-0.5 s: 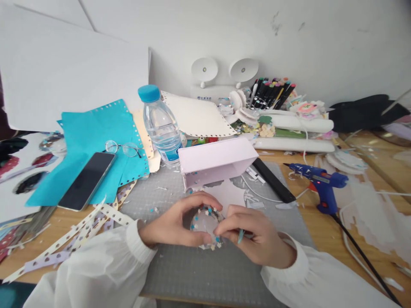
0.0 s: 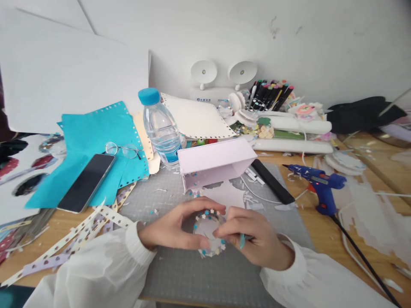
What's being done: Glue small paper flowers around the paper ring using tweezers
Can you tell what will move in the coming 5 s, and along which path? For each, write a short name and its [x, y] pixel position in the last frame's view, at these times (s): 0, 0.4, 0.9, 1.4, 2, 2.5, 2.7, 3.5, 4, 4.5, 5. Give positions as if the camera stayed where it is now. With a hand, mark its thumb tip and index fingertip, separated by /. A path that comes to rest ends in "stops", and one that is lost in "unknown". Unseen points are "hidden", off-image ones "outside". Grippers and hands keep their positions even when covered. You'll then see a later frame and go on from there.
teal tweezers: [242, 240] [241, 242] [240, 237] [242, 235] [242, 237] [242, 239] [245, 239] [258, 199] [256, 185] [241, 195] [236, 202]
left hand: [214, 251]/[227, 211] [214, 255]/[228, 220] [211, 262]/[222, 227] [211, 261]/[223, 223] [212, 264]/[221, 223] [211, 267]/[221, 227] [211, 267]/[220, 224] [213, 273]/[227, 218] [187, 191]/[181, 213] [182, 187]/[168, 213] [183, 188]/[170, 213]
right hand: [225, 233]/[217, 240] [223, 234]/[215, 241] [222, 232]/[217, 250] [219, 235]/[216, 245] [218, 241]/[215, 251] [219, 244]/[216, 256] [222, 246]/[217, 248] [257, 175]/[247, 193] [253, 179]/[250, 184] [231, 197]/[232, 192] [226, 202]/[231, 203]

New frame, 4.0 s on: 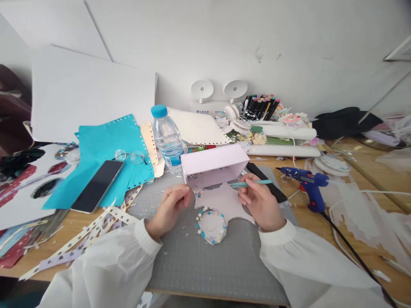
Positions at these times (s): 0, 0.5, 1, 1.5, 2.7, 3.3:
teal tweezers: [249, 183] [237, 192] [232, 198] [229, 202] [238, 199] [238, 197]
left hand: [189, 188]/[185, 208] [185, 185]/[173, 208] [186, 186]/[175, 209] [188, 187]/[175, 210] [202, 195]/[205, 198] [208, 201]/[208, 204]
right hand: [246, 178]/[244, 182] [227, 194]/[228, 190] [223, 199]/[228, 200] [222, 201]/[225, 205] [231, 200]/[238, 201] [231, 198]/[238, 198]

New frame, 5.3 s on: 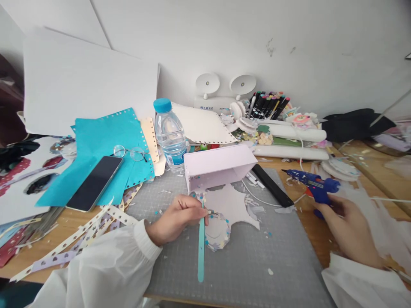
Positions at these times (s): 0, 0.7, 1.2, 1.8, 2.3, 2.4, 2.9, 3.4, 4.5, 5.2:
blue hot glue gun: [314, 184] [297, 183] [258, 203] [258, 202] [257, 202] [257, 201] [256, 202] [259, 201] [256, 203] [256, 203]
small cream paper flower: [204, 198] [206, 206] [211, 210] stops
left hand: [207, 211]/[206, 227] [211, 219]/[207, 234] [213, 222]/[200, 237] [213, 223]/[204, 238] [215, 223]/[204, 238] [215, 223]/[203, 238] [215, 222]/[199, 236] [214, 222]/[201, 236] [214, 223]/[198, 236] [214, 223]/[198, 236]
right hand: [315, 201]/[323, 199] [275, 190]/[282, 194] [248, 206]/[255, 212] [249, 206]/[258, 216] [249, 205]/[258, 217] [249, 206]/[257, 218] [249, 206]/[259, 219] [249, 205]/[254, 210] [249, 206]/[256, 215] [249, 206]/[258, 220]

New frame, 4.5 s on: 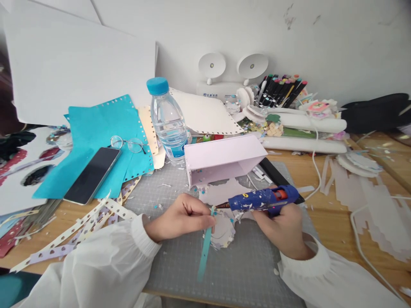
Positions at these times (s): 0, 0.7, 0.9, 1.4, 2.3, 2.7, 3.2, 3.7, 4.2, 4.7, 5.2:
flower-decorated paper ring: [222, 228] [222, 228] [222, 228] [222, 228] [222, 228] [222, 228] [222, 228] [222, 228] [222, 228] [222, 228] [216, 220]
teal tweezers: [206, 244] [206, 244] [206, 244] [206, 244] [206, 243] [205, 244] [204, 240] [205, 240] [211, 216] [274, 198] [256, 211]
blue hot glue gun: [263, 199] [263, 200] [263, 198] [263, 199] [263, 198] [317, 196] [330, 183] [335, 183] stops
small cream paper flower: [213, 208] [213, 208] [213, 206] [213, 208] [212, 207] hidden hidden hidden hidden [231, 197] [219, 225]
left hand: [216, 221]/[199, 234] [216, 221]/[198, 234] [217, 222]/[200, 235] [217, 221]/[202, 235] [217, 221]/[201, 235] [216, 220]/[199, 234] [214, 216]/[206, 232] [213, 211]/[207, 228] [209, 199]/[187, 215] [222, 274]/[230, 207] [220, 244]/[229, 210]
right hand: [255, 202]/[262, 213] [255, 202]/[265, 218] [254, 202]/[263, 214] [255, 203]/[264, 218] [255, 202]/[263, 214] [288, 190]/[298, 198] [322, 194]/[332, 192] [298, 210]/[302, 211] [223, 223]/[216, 233] [259, 194]/[271, 196] [243, 212]/[254, 211]

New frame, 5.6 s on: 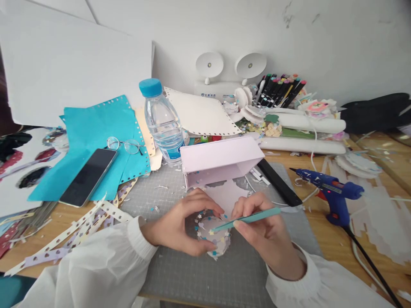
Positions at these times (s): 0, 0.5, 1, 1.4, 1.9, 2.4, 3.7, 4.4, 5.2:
flower-decorated paper ring: [211, 228] [210, 228] [210, 226] [209, 224] [209, 223] [209, 222] [208, 215] [207, 215] [213, 223]
teal tweezers: [249, 219] [246, 220] [244, 216] [245, 215] [245, 217] [245, 223] [245, 221] [249, 216] [248, 211]
left hand: [216, 256]/[227, 219] [217, 252]/[226, 218] [216, 252]/[226, 219] [214, 246]/[223, 220] [213, 245]/[223, 221] [213, 244]/[223, 220] [217, 237]/[219, 202] [216, 237]/[218, 201] [218, 261]/[223, 195]
right hand: [238, 220]/[248, 220] [234, 221]/[244, 221] [236, 217]/[246, 215] [237, 215]/[247, 215] [238, 220]/[248, 218] [239, 226]/[250, 222] [233, 221]/[241, 219] [238, 215]/[244, 216] [243, 209]/[247, 208]

